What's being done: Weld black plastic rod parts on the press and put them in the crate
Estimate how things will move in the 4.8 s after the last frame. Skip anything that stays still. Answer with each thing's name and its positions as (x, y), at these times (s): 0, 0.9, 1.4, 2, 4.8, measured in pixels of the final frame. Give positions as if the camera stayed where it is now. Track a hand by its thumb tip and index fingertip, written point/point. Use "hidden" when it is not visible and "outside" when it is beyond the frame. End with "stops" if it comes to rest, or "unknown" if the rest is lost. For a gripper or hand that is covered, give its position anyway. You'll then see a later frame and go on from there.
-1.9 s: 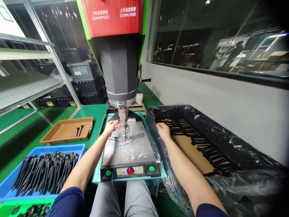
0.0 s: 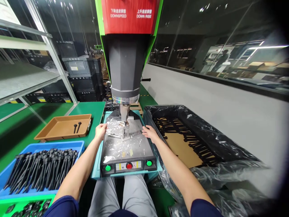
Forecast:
clear plastic film sheet: (126, 143) (125, 142) (126, 147) (126, 149) (126, 168)
right hand: (143, 126)/(145, 126) (143, 126)/(145, 123) (149, 133)/(150, 132) (151, 167)/(152, 166) (146, 190)/(148, 191)

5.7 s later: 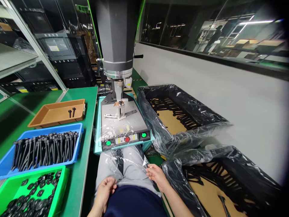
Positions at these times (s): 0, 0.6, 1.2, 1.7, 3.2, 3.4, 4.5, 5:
black plastic rod with cap: (120, 108) (120, 108) (121, 103) (125, 111) hidden hidden hidden hidden
black plastic rod: hidden hidden hidden hidden (61, 149) (62, 151) hidden (224, 166)
left hand: (115, 177)/(115, 181) (105, 176)/(99, 170) (106, 159)/(105, 153) (108, 158)/(107, 153) (64, 149)/(65, 148) (65, 154)/(65, 153) (54, 186)/(51, 186) unknown
right hand: (148, 168)/(148, 166) (145, 140)/(145, 138) (119, 104)/(118, 102) (121, 113)/(122, 110) (108, 137)/(109, 132) (111, 136)/(113, 131) unknown

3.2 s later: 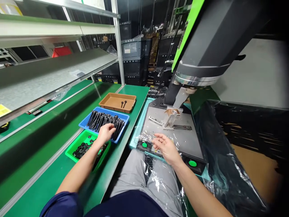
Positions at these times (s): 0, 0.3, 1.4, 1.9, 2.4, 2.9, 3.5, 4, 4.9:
clear plastic film sheet: (158, 166) (158, 166) (158, 166) (158, 166) (158, 166) (158, 166) (158, 166) (158, 166) (159, 155)
black plastic rod: (113, 127) (112, 129) hidden outside (201, 168) (157, 157) (158, 159) (161, 164) (177, 115)
small black plastic cap: hidden hidden hidden hidden (142, 140) (156, 145) (156, 148) (160, 149) (179, 109)
left hand: (116, 129)/(115, 128) (113, 132)/(113, 132) (102, 149)/(101, 148) unknown

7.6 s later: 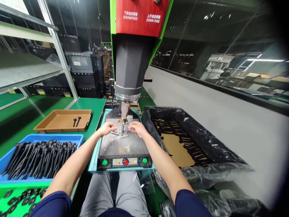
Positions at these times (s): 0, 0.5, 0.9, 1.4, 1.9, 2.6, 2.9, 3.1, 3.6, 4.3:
clear plastic film sheet: (124, 151) (121, 137) (121, 137) (121, 138) (119, 137) (123, 131) (122, 134) (120, 125) (120, 121) (114, 133)
left hand: (118, 128)/(116, 128) (119, 115)/(115, 117) (119, 116)/(114, 119) (116, 115)/(113, 117) (115, 114)/(111, 116) (98, 125)/(94, 128) (100, 138)/(97, 141) (100, 133)/(98, 137) (103, 127)/(103, 128) (105, 129)/(105, 131)
right hand: (129, 125)/(130, 125) (128, 114)/(130, 117) (127, 117)/(129, 119) (127, 116)/(129, 118) (134, 127)/(132, 130) (139, 125)/(138, 122) (134, 119)/(132, 117) (132, 112)/(130, 109) (135, 108)/(133, 105) (121, 137)/(117, 139)

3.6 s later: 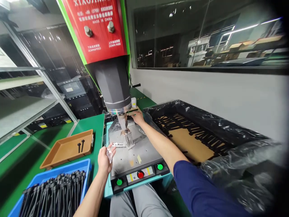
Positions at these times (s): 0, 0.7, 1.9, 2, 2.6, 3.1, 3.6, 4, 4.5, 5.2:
clear plastic film sheet: (122, 134) (119, 149) (127, 135) (125, 135) stops
left hand: (107, 146)/(107, 148) (108, 148)/(109, 150) (115, 130)/(114, 128) (113, 127)/(112, 125) (112, 135)/(108, 131) (112, 127)/(111, 128) unknown
right hand: (132, 116)/(131, 114) (127, 151)/(124, 155) (139, 132)/(140, 131) (137, 127)/(139, 125) (137, 133)/(138, 132) (137, 123)/(139, 124) (138, 122)/(139, 122) (139, 123)/(140, 124) unknown

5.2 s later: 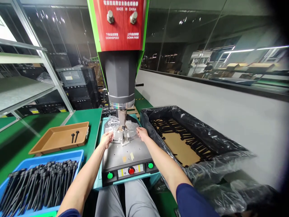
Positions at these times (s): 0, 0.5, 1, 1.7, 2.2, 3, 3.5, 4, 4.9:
clear plastic film sheet: (121, 130) (120, 129) (121, 130) (121, 130) (115, 129) stops
left hand: (114, 131)/(111, 134) (114, 132)/(112, 134) (114, 134)/(111, 136) (115, 136)/(113, 135) (115, 136)/(113, 137) (120, 137)/(124, 127) (120, 139)/(124, 128) (119, 140)/(124, 129) (119, 141)/(122, 130)
right hand: (135, 127)/(136, 129) (137, 127)/(138, 130) (136, 132)/(138, 130) (138, 128)/(139, 125) (122, 130)/(121, 126) (125, 134)/(123, 125) (127, 138)/(124, 126) (126, 138)/(124, 125) (127, 140)/(124, 128)

